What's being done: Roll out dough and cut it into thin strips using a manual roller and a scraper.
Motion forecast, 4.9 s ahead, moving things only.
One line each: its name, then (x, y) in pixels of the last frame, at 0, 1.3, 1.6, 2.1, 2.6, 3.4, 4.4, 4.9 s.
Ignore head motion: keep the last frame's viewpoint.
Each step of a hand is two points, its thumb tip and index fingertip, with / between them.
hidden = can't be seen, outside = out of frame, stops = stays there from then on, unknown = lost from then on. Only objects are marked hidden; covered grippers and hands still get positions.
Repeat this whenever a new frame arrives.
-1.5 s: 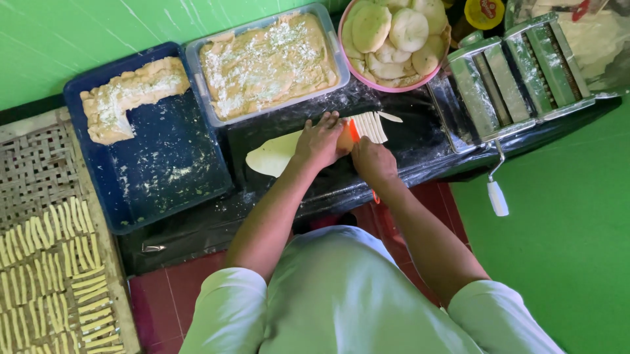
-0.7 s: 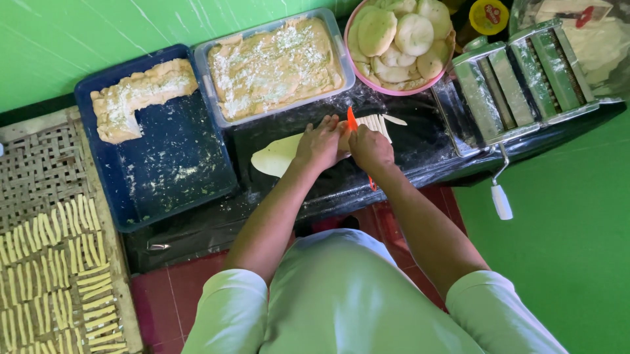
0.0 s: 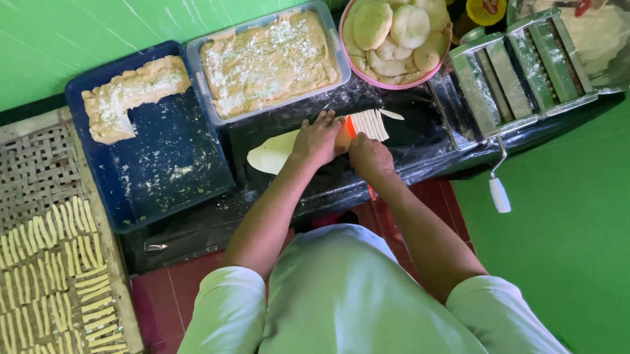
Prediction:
orange plastic knife: (352, 131) (347, 124) (352, 118) (346, 120) (348, 129) (357, 152) (347, 120) (344, 121)
right hand: (354, 144)/(360, 151) (351, 137)/(357, 140) (352, 128)/(360, 135) (347, 130)/(354, 136) (349, 143)/(356, 148) (356, 166)/(364, 174) (348, 129)/(355, 137) (345, 130)/(352, 139)

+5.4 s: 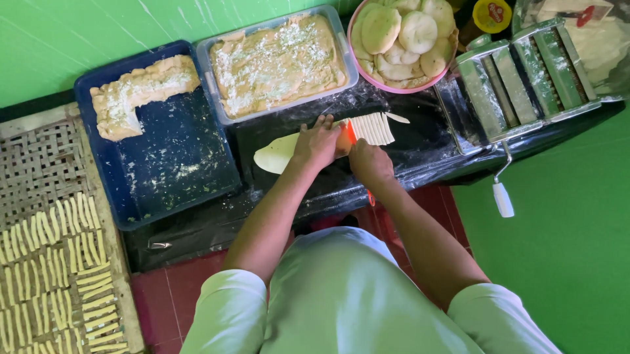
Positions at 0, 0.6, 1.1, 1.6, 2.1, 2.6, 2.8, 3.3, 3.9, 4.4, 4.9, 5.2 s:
orange plastic knife: (352, 136) (354, 147) (355, 152) (342, 119) (345, 124) (346, 130) (348, 135) (350, 144) (352, 147) (347, 120) (342, 126) (342, 129)
right hand: (356, 154)/(361, 156) (353, 159)/(360, 167) (355, 163)/(362, 172) (343, 129)/(350, 137) (346, 135)/(352, 142) (349, 146)/(354, 148) (351, 152)/(356, 156) (351, 159)/(358, 165) (350, 157)/(359, 167) (346, 130)/(354, 138) (343, 138)/(349, 145) (344, 142)/(350, 148)

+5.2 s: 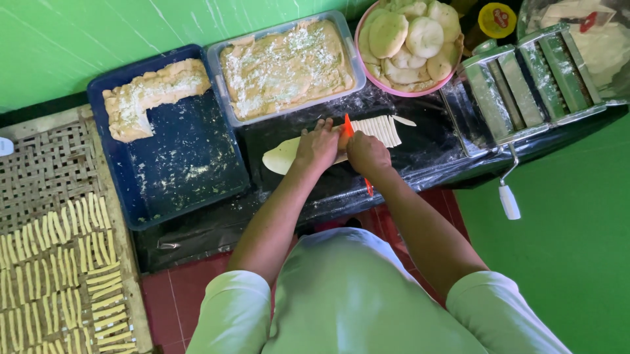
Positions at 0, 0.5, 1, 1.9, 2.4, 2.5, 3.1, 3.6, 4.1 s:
orange plastic knife: (349, 129) (355, 144) (361, 160) (353, 125) (347, 127) (347, 126) (352, 140) (358, 154) (353, 142)
right hand: (351, 142)/(357, 148) (357, 160)/(364, 164) (359, 173)/(367, 182) (353, 134)/(360, 143) (348, 140)/(355, 145) (350, 141)/(355, 145) (355, 155)/(360, 160) (361, 177)/(366, 180) (351, 154)/(360, 163)

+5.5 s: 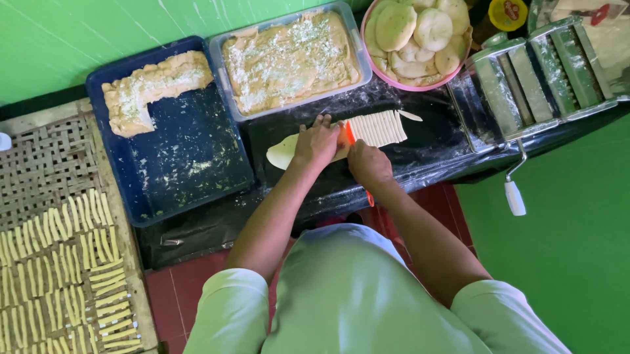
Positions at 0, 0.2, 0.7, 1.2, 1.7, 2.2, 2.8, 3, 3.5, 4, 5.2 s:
orange plastic knife: (350, 137) (351, 140) (357, 155) (350, 136) (346, 122) (342, 122) (350, 142) (352, 146) (353, 149) (345, 120) (349, 146)
right hand: (354, 154)/(359, 157) (353, 154)/(358, 160) (358, 170)/(365, 178) (349, 150)/(359, 156) (348, 132)/(355, 140) (344, 138)/(351, 142) (352, 161)/(357, 165) (352, 162)/(359, 168) (351, 163)/(358, 171) (347, 130)/(353, 139) (349, 162)/(357, 168)

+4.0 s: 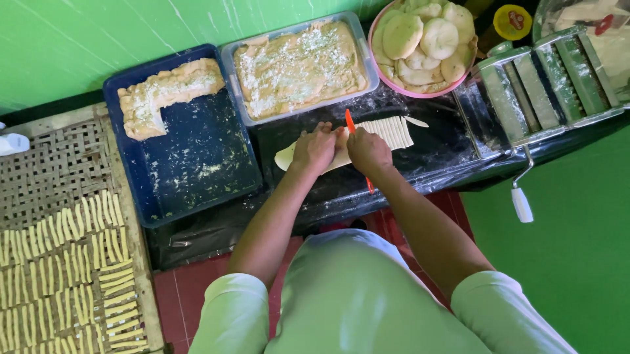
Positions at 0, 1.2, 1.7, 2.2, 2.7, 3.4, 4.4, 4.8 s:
orange plastic knife: (350, 125) (355, 151) (359, 165) (347, 125) (348, 128) (349, 142) (355, 158) (345, 127)
left hand: (332, 138)/(342, 137) (339, 146)/(344, 131) (341, 150)/(345, 133) (332, 141)/(342, 136) (330, 140)/(339, 140) (331, 138)/(341, 135) (337, 149)/(342, 133) (330, 143)/(341, 138)
right hand: (353, 134)/(358, 144) (354, 166)/(362, 172) (359, 180)/(366, 187) (347, 135)/(355, 142) (346, 137)/(353, 147) (351, 157)/(357, 164) (354, 172)/(362, 182) (344, 137)/(353, 144)

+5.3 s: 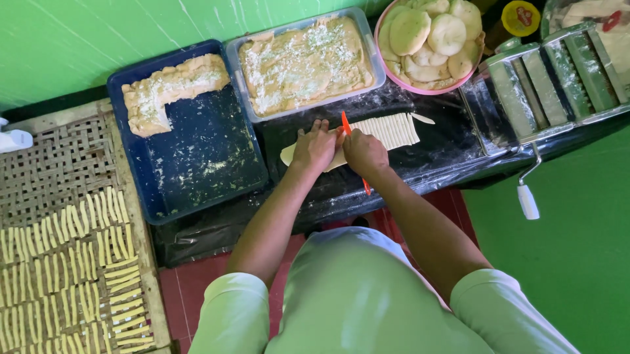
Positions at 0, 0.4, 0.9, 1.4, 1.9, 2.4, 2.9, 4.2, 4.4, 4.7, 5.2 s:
orange plastic knife: (346, 126) (346, 128) (352, 146) (359, 165) (348, 135) (346, 128) (346, 132) (352, 147) (344, 131) (348, 128) (342, 129)
right hand: (347, 139)/(354, 146) (348, 143)/(354, 147) (354, 166)/(359, 170) (359, 182)/(366, 189) (348, 149)/(356, 155) (346, 140)/(353, 149) (348, 150)/(353, 153) (349, 160)/(358, 168) (346, 144)/(353, 150) stops

